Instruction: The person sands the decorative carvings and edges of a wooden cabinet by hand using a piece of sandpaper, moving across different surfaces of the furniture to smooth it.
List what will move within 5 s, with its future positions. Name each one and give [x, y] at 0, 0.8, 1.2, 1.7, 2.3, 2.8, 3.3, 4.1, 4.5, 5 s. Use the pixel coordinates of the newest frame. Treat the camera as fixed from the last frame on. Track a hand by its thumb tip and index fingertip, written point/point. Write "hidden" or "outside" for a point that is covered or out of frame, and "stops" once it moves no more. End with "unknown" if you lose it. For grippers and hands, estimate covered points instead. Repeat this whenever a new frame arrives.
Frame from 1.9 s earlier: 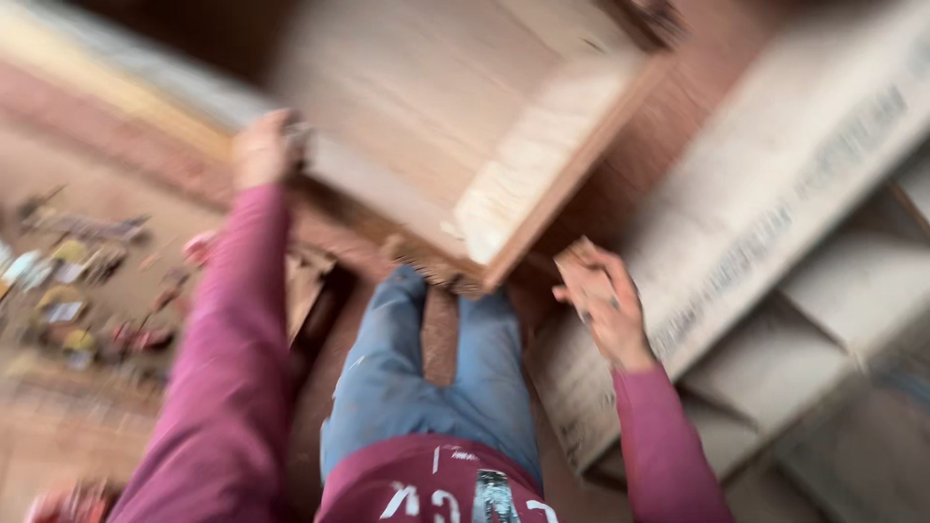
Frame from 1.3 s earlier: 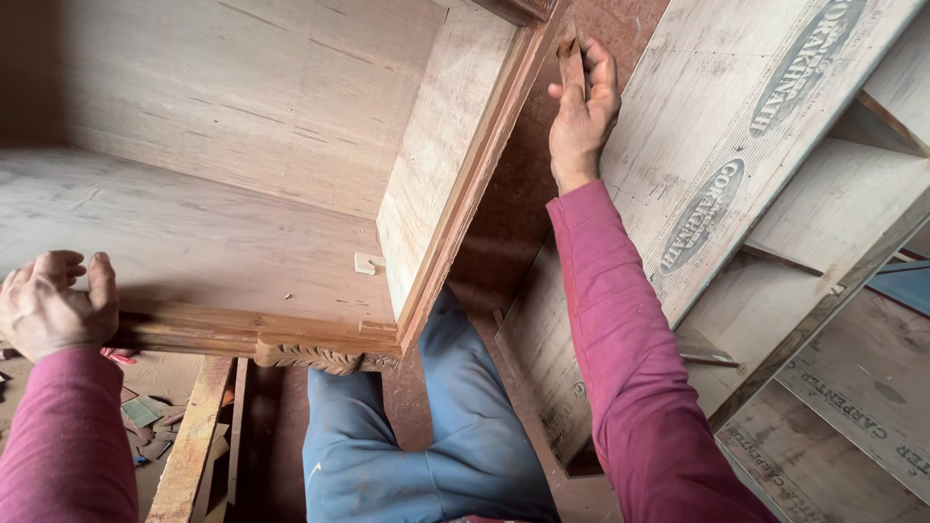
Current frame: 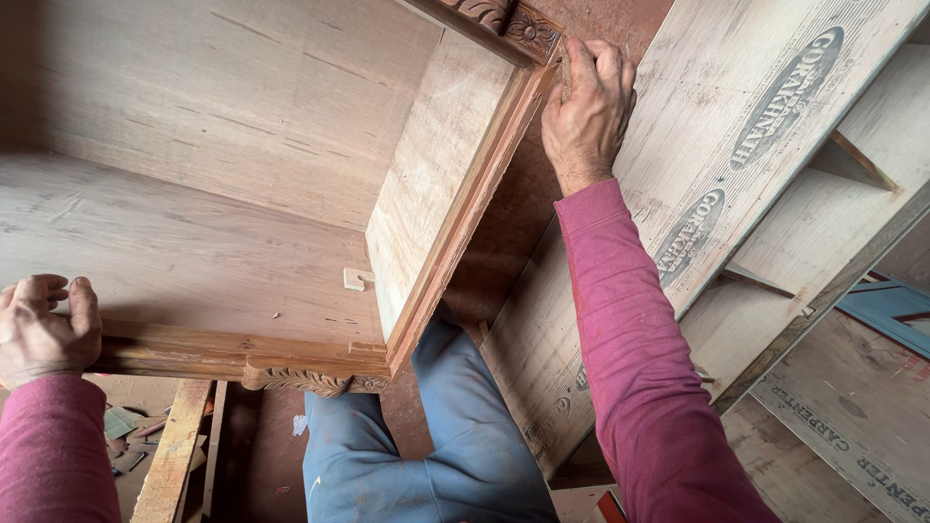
small flat brown sandpaper piece: [562, 70] [543, 133] [533, 140] [520, 149] [502, 162] [437, 282] [437, 284] [439, 287] [442, 265] [407, 345]
left hand: [71, 298]/[62, 300] [68, 288]/[62, 290] [63, 288]/[62, 293] [55, 281]/[55, 287] [39, 276]/[39, 280] [25, 265]/[26, 273] [30, 251]/[24, 256] [29, 228]/[16, 230] [28, 210]/[18, 213] [23, 212]/[10, 217]
right hand: [566, 84]/[575, 42] [539, 166]/[548, 141] [550, 134]/[547, 95] [489, 246]/[487, 210] [515, 189]/[511, 153] [437, 303]/[426, 272] [457, 271]/[451, 239] [438, 312]/[438, 288] [444, 298]/[430, 271] [406, 368]/[393, 344]

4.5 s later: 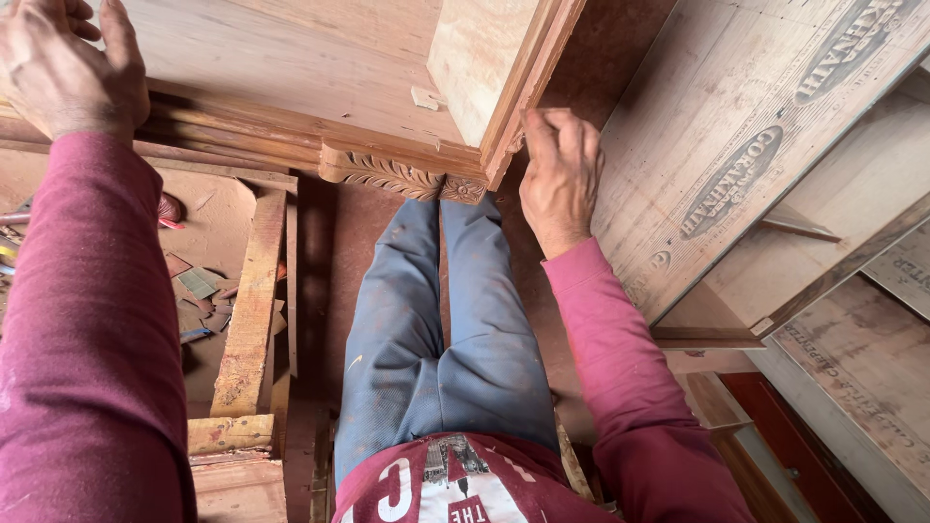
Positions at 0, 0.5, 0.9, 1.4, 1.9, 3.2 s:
small flat brown sandpaper piece: [546, 113] [498, 211] [499, 238] [443, 248] [404, 200] outside
right hand: [543, 155]/[534, 119] [494, 237]/[484, 207] [512, 255]/[494, 216] [466, 261]/[432, 226] [430, 218]/[391, 183] outside

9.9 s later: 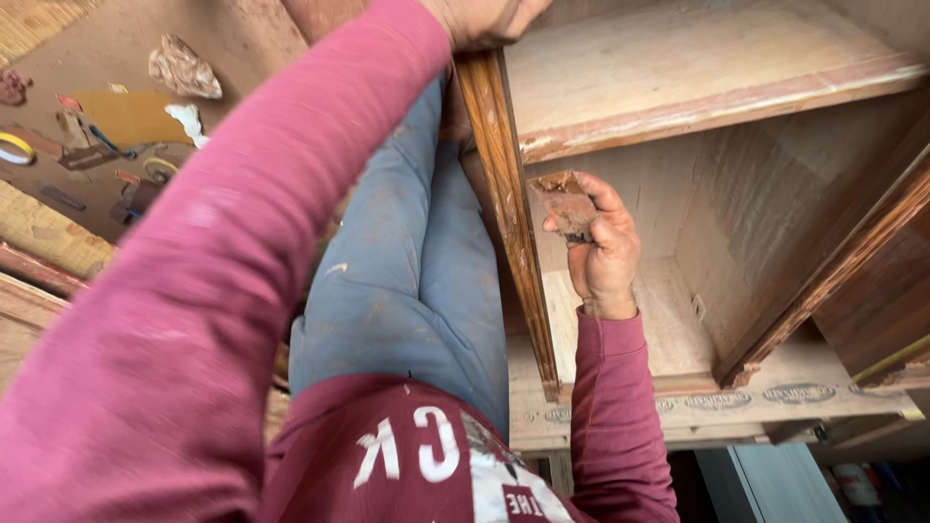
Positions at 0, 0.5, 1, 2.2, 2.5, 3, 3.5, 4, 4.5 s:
small flat brown sandpaper piece: [565, 203] [492, 259] [442, 281] [457, 298] [460, 278] [450, 277] [447, 290] [450, 288] [460, 285]
right hand: [597, 211]/[581, 174] [510, 278]/[517, 226] [484, 271]/[478, 252] [539, 236]/[540, 205] [548, 242]/[552, 213] [555, 242]/[564, 215] [554, 246]/[564, 221] [559, 222]/[567, 191] [518, 88]/outside

